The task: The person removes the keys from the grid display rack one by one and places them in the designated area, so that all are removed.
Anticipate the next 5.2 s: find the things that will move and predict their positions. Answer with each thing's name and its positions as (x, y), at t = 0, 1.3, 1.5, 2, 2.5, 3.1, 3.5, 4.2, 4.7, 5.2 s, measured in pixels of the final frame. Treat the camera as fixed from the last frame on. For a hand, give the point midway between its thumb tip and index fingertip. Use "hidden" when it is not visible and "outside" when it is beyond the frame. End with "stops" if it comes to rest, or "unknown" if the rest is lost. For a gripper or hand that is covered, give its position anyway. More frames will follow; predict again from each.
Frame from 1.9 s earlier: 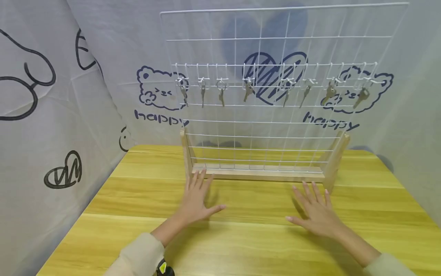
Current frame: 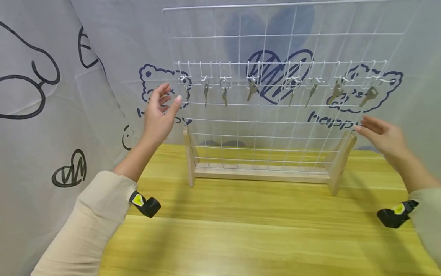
silver key with ring: (187, 90) (188, 88) (188, 89) (187, 93) (186, 95) (185, 100) (192, 118) (208, 158) (214, 184) (209, 201)
left hand: (175, 94) (186, 88) (186, 88) (184, 86) (182, 86) (183, 92) (188, 111) (204, 150) (210, 174) (207, 191)
right hand: (350, 122) (349, 113) stops

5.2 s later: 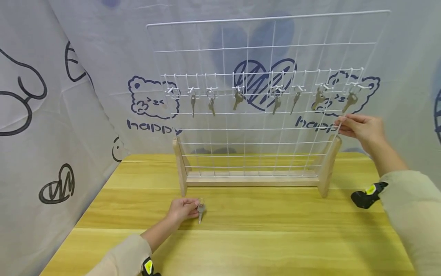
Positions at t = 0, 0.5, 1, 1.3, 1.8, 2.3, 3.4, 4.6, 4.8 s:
left hand: (199, 200) (194, 202) (194, 203) (196, 200) (192, 180) (185, 135) (194, 97) (189, 99) (189, 99)

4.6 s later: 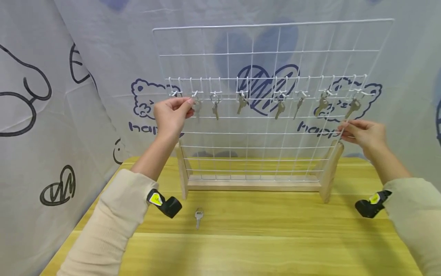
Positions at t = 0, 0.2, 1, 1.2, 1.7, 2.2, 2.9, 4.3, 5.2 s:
silver key with ring: (198, 108) (198, 108) (200, 122) (203, 137) (209, 175) (212, 197) (212, 212) (216, 216) (216, 217)
left hand: (193, 102) (193, 102) (195, 116) (198, 130) (205, 168) (209, 188) (209, 202) (212, 207) (209, 197)

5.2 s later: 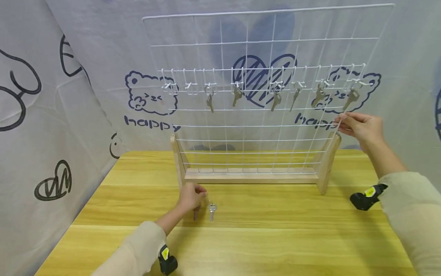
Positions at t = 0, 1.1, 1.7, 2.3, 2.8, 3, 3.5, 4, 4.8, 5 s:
silver key with ring: (209, 101) (209, 101) (212, 100) (210, 102) (209, 106) (213, 117) (218, 167) (224, 195) (227, 208) (226, 208)
left hand: (206, 191) (199, 101) (209, 95) (207, 97) (204, 98) (207, 111) (214, 158) (219, 184) (223, 196) (223, 197)

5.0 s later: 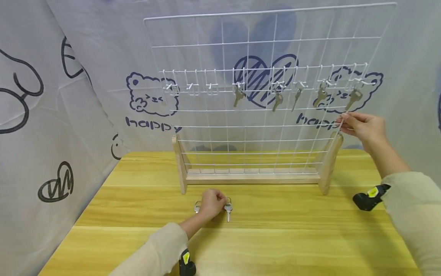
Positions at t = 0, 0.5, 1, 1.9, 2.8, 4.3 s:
left hand: (225, 198) (226, 199) (224, 200) (219, 162) (228, 104) (238, 92)

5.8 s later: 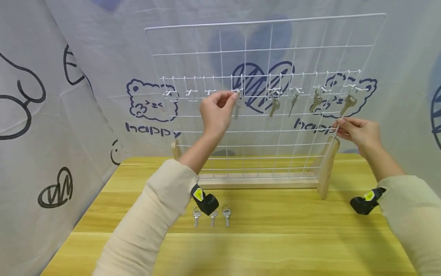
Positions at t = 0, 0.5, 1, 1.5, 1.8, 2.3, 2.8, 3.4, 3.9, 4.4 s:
silver key with ring: (237, 106) (240, 108) (243, 141) (244, 175) (243, 195) (245, 214) stops
left hand: (234, 97) (236, 101) (239, 131) (238, 168) (238, 186) (239, 205) (237, 206) (236, 208) (235, 207) (231, 179)

